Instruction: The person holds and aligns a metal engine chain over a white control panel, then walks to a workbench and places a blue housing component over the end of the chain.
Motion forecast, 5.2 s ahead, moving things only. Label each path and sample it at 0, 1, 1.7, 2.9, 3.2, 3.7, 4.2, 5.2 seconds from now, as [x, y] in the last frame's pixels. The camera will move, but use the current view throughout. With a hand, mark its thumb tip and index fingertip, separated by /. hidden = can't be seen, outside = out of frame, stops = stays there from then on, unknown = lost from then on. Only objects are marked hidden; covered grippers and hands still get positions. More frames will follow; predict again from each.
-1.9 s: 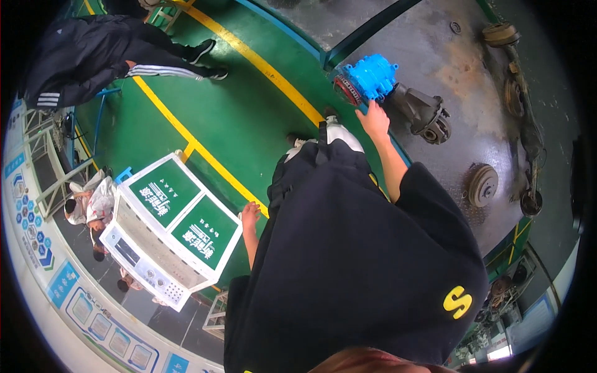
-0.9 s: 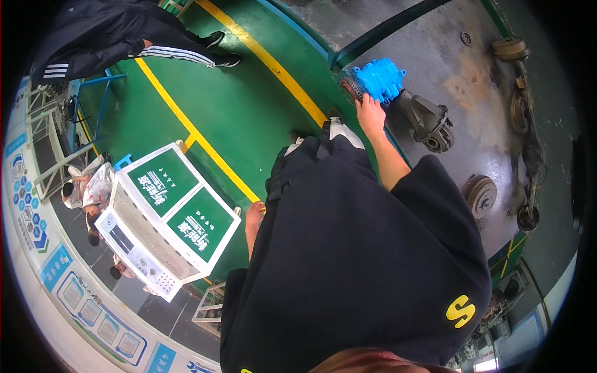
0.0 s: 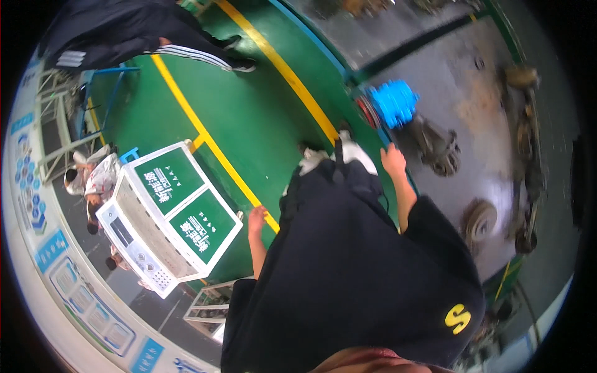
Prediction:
left hand: [261, 208]/[263, 207] [276, 208]/[278, 208] stops
right hand: [382, 151]/[391, 149] [377, 132]/[387, 128] [375, 121]/[385, 118] stops

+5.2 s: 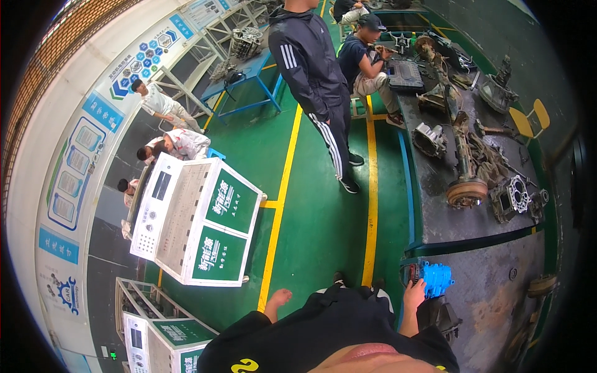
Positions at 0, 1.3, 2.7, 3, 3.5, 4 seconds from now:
right hand: [412, 282]/[421, 282] [411, 284]/[418, 284] [408, 290]/[415, 293] stops

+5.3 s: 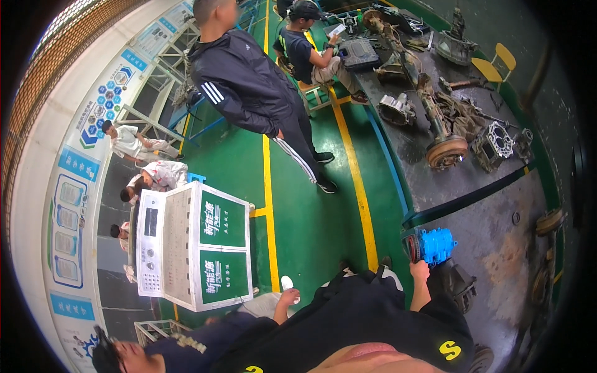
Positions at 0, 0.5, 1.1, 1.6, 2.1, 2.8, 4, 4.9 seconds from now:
left hand: [299, 291]/[300, 291] [300, 290]/[301, 291] [299, 291]/[299, 291] [300, 290]/[300, 291] [301, 290]/[301, 291] [297, 287]/[298, 289] [312, 297]/[311, 296] [316, 302]/[317, 300]
right hand: [411, 263]/[419, 266] [412, 264]/[420, 265] [412, 264]/[420, 264] [413, 261]/[420, 263] [414, 261]/[420, 264] [413, 259]/[418, 263] [411, 242]/[415, 245] [411, 234]/[412, 232]

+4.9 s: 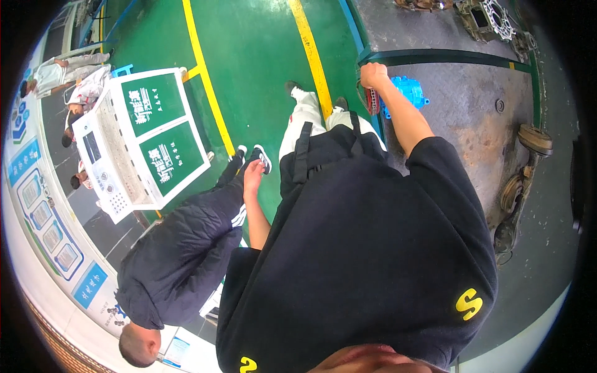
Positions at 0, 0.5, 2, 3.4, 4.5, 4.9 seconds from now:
left hand: [261, 163]/[262, 160] [262, 148]/[262, 145] [261, 159]/[261, 157] [254, 151]/[253, 149] [260, 160]/[259, 158] [329, 87]/[328, 82]
right hand: [368, 78]/[369, 76] [369, 89]/[375, 89] [372, 104]/[381, 104] [371, 109]/[380, 105] [368, 83]/[373, 80] [370, 103]/[375, 92]

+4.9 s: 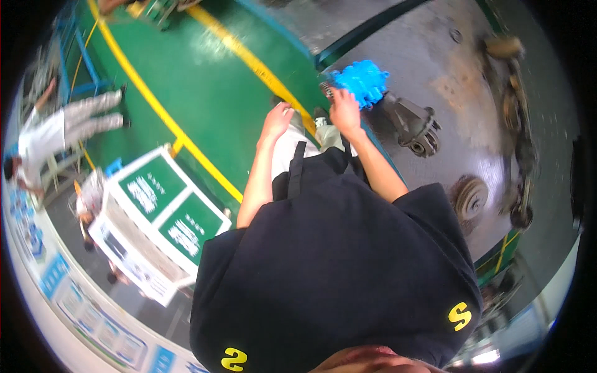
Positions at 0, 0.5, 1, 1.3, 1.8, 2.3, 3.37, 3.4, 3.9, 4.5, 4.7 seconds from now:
metal engine timing chain loop: [329, 93] [331, 101] [330, 99] [330, 102] [331, 99] [340, 103] [342, 90] [343, 89] [362, 90] [363, 92] [346, 81]
left hand: [292, 109]/[289, 105] [318, 88]/[325, 79] [318, 89]/[323, 79] [316, 95]/[322, 80] [317, 84]/[319, 82] [332, 95]/[337, 92] [331, 81]/[335, 77] [332, 80]/[336, 76] [338, 74]/[348, 67] [336, 77]/[346, 67] [319, 77]/[328, 63]
right hand: [335, 105]/[334, 91] [335, 119]/[347, 112] [332, 114]/[345, 115] [331, 118]/[346, 116] [339, 113]/[349, 109] [345, 116]/[351, 115] [354, 106]/[360, 101] [356, 106]/[361, 100] [378, 114]/[383, 102] [386, 118]/[393, 102] [367, 101]/[371, 84]

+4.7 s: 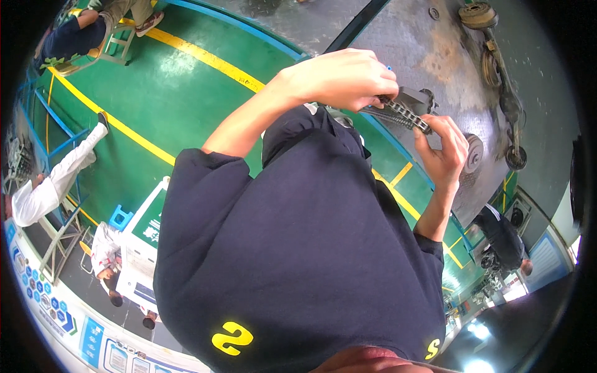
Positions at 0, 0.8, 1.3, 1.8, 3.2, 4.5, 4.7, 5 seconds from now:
metal engine timing chain loop: [403, 114] [392, 109] [363, 105] [371, 100] [378, 111] [392, 118] stops
left hand: [377, 109]/[383, 96] [382, 106]/[392, 95] [389, 122]/[407, 116] [361, 94]/[377, 88] [343, 91]/[351, 85] [413, 129]/[423, 123] [409, 123]/[420, 115] [373, 103]/[384, 97]
right hand: [420, 129]/[428, 120] [403, 115]/[408, 108] [359, 115]/[365, 107] [381, 125]/[384, 122] [413, 135]/[421, 132] [370, 117]/[375, 109] [380, 123]/[383, 118] [407, 139]/[411, 135]

